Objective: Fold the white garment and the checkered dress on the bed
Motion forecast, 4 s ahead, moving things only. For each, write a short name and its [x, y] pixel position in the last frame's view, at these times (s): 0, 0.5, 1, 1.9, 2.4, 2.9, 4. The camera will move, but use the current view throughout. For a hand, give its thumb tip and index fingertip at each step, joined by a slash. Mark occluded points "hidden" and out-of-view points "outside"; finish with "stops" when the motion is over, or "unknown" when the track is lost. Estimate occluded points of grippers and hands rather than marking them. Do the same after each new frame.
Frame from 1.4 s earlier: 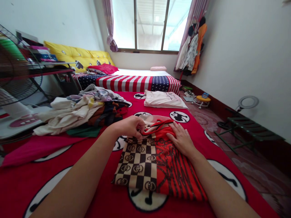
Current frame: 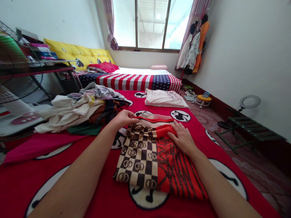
red and checkered dress: [157, 157] [158, 158] [156, 158] [156, 155] [157, 155] [157, 153] [155, 147]
left hand: [142, 121]/[138, 120] [152, 121]/[154, 118] [151, 127]/[153, 113] [140, 112]/[139, 113] [141, 118]/[137, 110] [136, 112]/[134, 108] [133, 113]/[135, 111]

